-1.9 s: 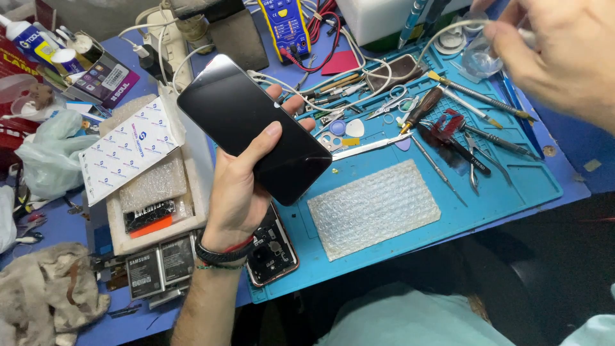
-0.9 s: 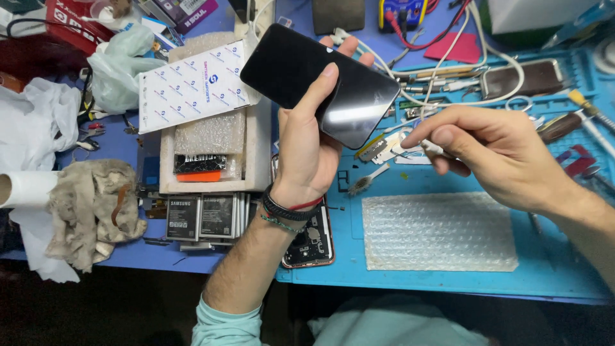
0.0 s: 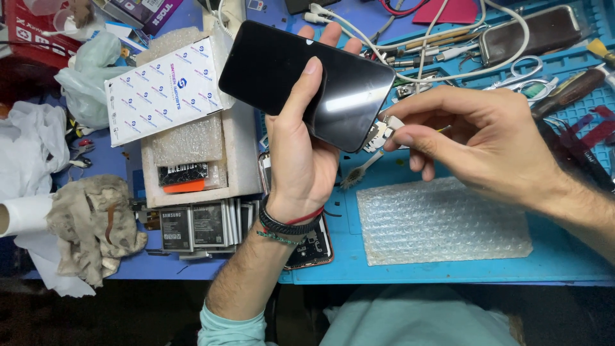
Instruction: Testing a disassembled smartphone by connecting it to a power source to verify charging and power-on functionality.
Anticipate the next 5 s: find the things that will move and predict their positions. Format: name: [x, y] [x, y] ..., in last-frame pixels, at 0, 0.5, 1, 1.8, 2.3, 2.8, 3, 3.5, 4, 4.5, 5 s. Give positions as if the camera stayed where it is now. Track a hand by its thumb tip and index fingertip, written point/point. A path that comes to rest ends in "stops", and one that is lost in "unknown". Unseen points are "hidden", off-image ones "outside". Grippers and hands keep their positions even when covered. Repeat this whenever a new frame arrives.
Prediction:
black smartphone: [307, 86] [308, 85] [314, 84] [303, 75] [303, 74] [308, 73] [309, 74] [318, 76] [319, 78] [324, 81] [327, 82]
white charging cable: [420, 77] [421, 82] [420, 83] [420, 84] [419, 79] [420, 74] [428, 149] [435, 163] stops
left hand: [315, 66]/[305, 28] [314, 65]/[307, 26] [320, 64]/[314, 26] [331, 69]/[308, 14] [340, 75]/[315, 14] [345, 76]/[326, 15] [346, 76]/[330, 14] [360, 83]/[346, 14] [350, 79]/[347, 16] [351, 84]/[351, 21] [352, 83]/[355, 21]
right hand: [401, 134]/[389, 117] [403, 130]/[389, 117] [407, 129]/[384, 118] [401, 130]/[385, 138] [399, 134]/[390, 153] [399, 144]/[374, 126] [416, 125]/[398, 98] [416, 110]/[402, 114] [413, 106]/[399, 111] [419, 100]/[407, 108] [422, 95]/[410, 108]

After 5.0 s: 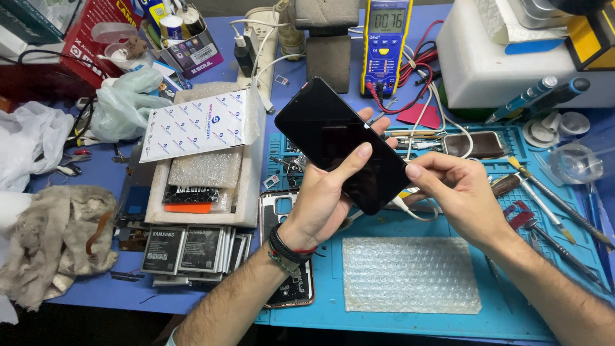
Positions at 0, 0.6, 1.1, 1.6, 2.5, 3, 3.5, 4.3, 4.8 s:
left hand: [369, 149]/[370, 111] [368, 150]/[370, 113] [369, 150]/[370, 113] [351, 141]/[372, 116] [330, 135]/[378, 120] [335, 139]/[381, 121] stops

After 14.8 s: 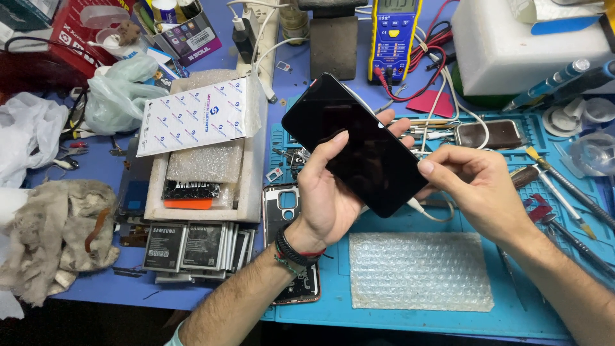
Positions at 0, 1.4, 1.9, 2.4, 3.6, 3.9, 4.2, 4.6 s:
black smartphone: [354, 145] [354, 146] [352, 146] [349, 148] [375, 159] [393, 173] [399, 176] [399, 178]
white charging cable: [431, 217] [431, 217] [431, 217] [429, 217] [451, 223] [457, 139] [462, 135] [466, 132]
left hand: [345, 134]/[392, 113] [344, 134]/[390, 113] [382, 149]/[388, 114] [384, 150]/[391, 124] [409, 180]/[413, 171] [422, 201]/[420, 187] [424, 205]/[415, 191] [431, 207]/[417, 196]
right hand: [419, 165]/[416, 179] [418, 166]/[414, 180] [418, 166]/[415, 179] [417, 170]/[415, 180] [433, 169]/[428, 169] [445, 179]/[439, 173] [439, 188]/[434, 185] [437, 188]/[432, 187]

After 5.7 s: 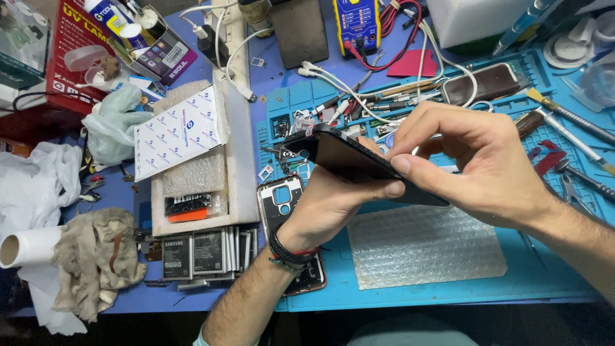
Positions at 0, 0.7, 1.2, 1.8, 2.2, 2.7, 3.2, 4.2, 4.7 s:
black smartphone: [363, 163] [361, 165] [361, 167] [346, 151] [324, 133] [329, 136] stops
white charging cable: [419, 91] [412, 95] [406, 104] [431, 205] [408, 188] [402, 192] [406, 194] stops
left hand: [399, 187]/[389, 174] [402, 191]/[403, 169] [401, 188]/[385, 179] [383, 170]/[386, 134] [345, 138]/[339, 129] [357, 149]/[347, 146] [361, 151]/[354, 145] [362, 151]/[354, 149] [362, 150]/[359, 148]
right hand: [396, 160]/[396, 162] [399, 162]/[397, 161] [400, 161]/[399, 157] [408, 134]/[391, 135] [409, 129]/[392, 133] [404, 138]/[389, 159] [405, 138]/[393, 160] [404, 140]/[394, 159] [402, 141]/[400, 165]

